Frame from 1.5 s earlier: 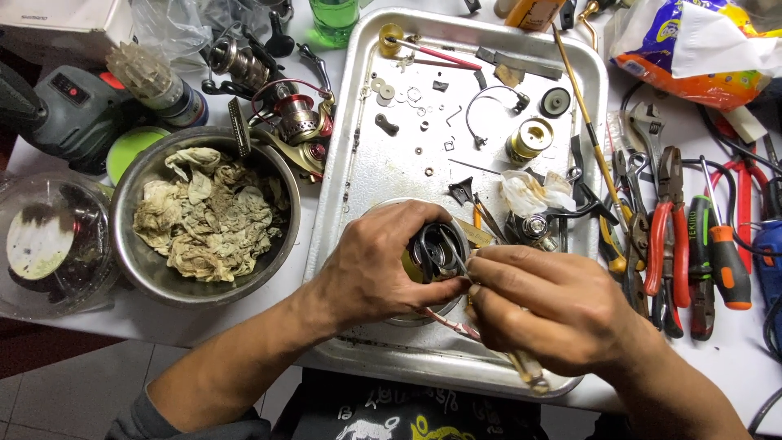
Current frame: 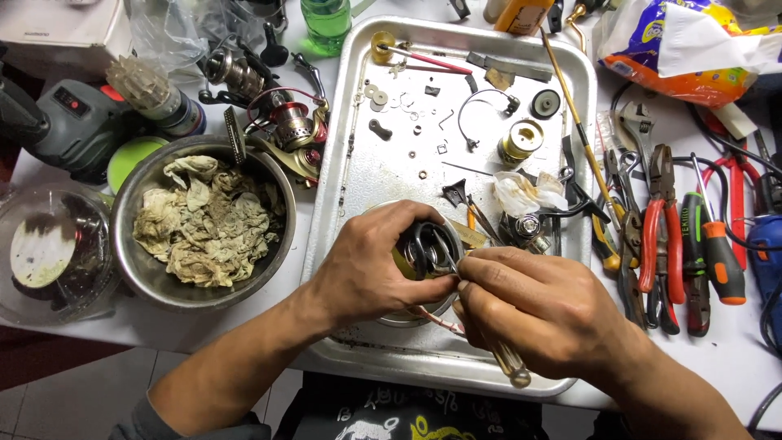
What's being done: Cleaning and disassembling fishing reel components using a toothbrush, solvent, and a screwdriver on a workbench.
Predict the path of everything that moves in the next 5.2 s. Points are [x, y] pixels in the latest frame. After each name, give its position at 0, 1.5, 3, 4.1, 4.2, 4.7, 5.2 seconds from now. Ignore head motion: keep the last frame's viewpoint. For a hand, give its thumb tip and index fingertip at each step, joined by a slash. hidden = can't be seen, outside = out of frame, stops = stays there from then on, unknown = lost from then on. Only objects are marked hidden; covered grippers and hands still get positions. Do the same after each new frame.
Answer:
right hand: [460, 309]/[469, 290] [456, 316]/[467, 299] [464, 312]/[474, 299] [456, 311]/[471, 295] [459, 312]/[473, 297] [460, 315]/[475, 301] [458, 313]/[475, 305]

